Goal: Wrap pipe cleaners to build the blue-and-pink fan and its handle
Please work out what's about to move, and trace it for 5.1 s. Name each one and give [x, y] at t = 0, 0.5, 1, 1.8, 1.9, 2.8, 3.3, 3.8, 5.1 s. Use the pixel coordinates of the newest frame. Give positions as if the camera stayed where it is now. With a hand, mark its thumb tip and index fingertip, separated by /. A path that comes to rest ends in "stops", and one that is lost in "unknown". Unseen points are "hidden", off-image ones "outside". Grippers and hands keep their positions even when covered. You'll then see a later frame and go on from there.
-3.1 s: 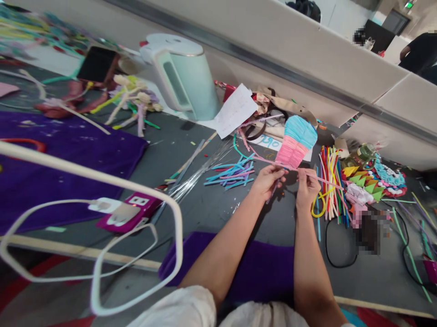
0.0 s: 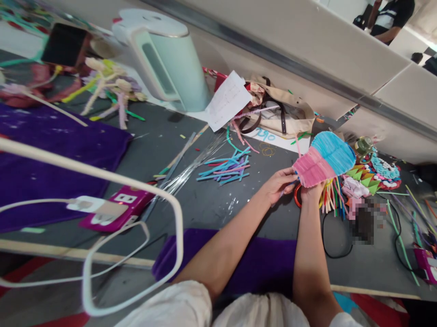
blue-and-pink pipe cleaner fan: [322, 161] [321, 159] [318, 158] [296, 149] [299, 151] [289, 149] [297, 140] [302, 144] [283, 148]
pink pipe cleaner: [299, 153] [296, 156] [293, 160] [281, 166] [282, 166] [275, 164] [274, 165] [275, 162] [279, 170]
left hand: [300, 178]/[301, 174] [300, 177]/[300, 174] [299, 177]/[298, 167] [285, 161]/[281, 169] [284, 161]/[281, 168] [284, 166]/[278, 166] [288, 165]/[279, 164] [290, 167]/[286, 165] [290, 171]/[284, 168]
right hand: [314, 171]/[313, 167] [306, 172]/[309, 168] [302, 171]/[307, 170] [301, 167]/[301, 166] [302, 167]/[302, 167] [297, 167]/[294, 167] [298, 167]/[300, 166] [293, 171]/[294, 169] [291, 170]/[288, 172]

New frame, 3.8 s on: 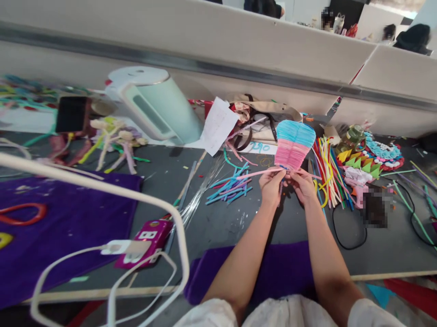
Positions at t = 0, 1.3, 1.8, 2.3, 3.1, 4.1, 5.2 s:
blue-and-pink pipe cleaner fan: [293, 146] [277, 154] [286, 155] [282, 163] [271, 148] [276, 144] [266, 147]
pink pipe cleaner: [272, 170] [278, 176] [279, 176] [279, 177] [267, 174] stops
right hand: [291, 173]/[292, 172] [289, 173]/[288, 175] [291, 172]/[290, 175] [292, 174]/[290, 177] [286, 174]/[282, 172] [284, 174]/[286, 176] [283, 173]/[284, 178]

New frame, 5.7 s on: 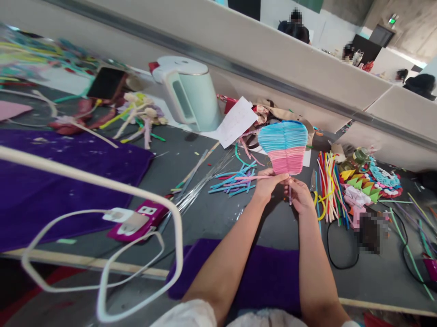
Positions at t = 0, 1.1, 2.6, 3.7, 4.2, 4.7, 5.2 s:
blue-and-pink pipe cleaner fan: [285, 148] [275, 147] [278, 145] [276, 145] [274, 146] [281, 146] [279, 146]

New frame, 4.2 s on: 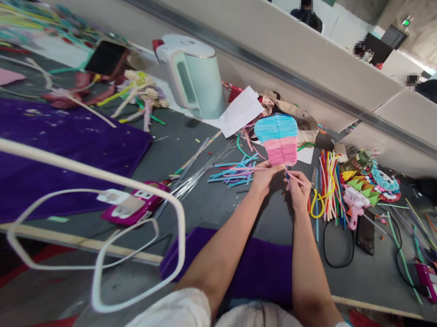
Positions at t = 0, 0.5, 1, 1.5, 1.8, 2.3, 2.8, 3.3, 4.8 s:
blue-and-pink pipe cleaner fan: [279, 140] [286, 140] [283, 141] [285, 141] [286, 141] [288, 141] [278, 139] [283, 141] [284, 137]
right hand: [291, 177]/[287, 174] [291, 175]/[290, 176] [290, 176]/[289, 177] [286, 174]/[283, 183] [286, 176]/[283, 181] [292, 176]/[290, 174] [290, 176]/[289, 174] [292, 174]/[290, 177] [288, 173]/[282, 181]

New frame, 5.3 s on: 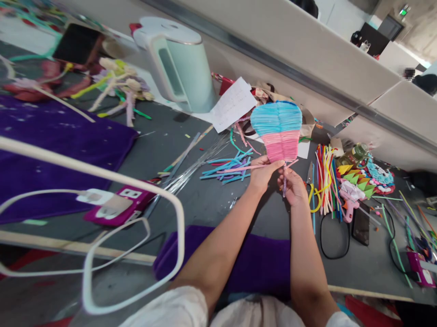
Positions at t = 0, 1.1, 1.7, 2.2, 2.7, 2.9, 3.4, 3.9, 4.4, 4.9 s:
blue-and-pink pipe cleaner fan: [279, 133] [279, 136] [278, 135] [276, 133] [278, 132] [274, 131] [270, 132] [276, 132] stops
right hand: [284, 171]/[285, 171] [288, 169]/[285, 173] [282, 171]/[281, 173] [281, 169]/[275, 180] [283, 172]/[282, 170] stops

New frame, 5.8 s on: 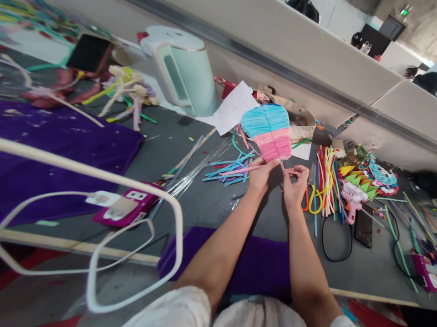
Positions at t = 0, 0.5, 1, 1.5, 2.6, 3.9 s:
right hand: [286, 172]/[294, 169] [288, 170]/[286, 172] [284, 172]/[283, 172] [285, 174]/[282, 172] [281, 175]/[279, 177] [285, 174]/[292, 170]

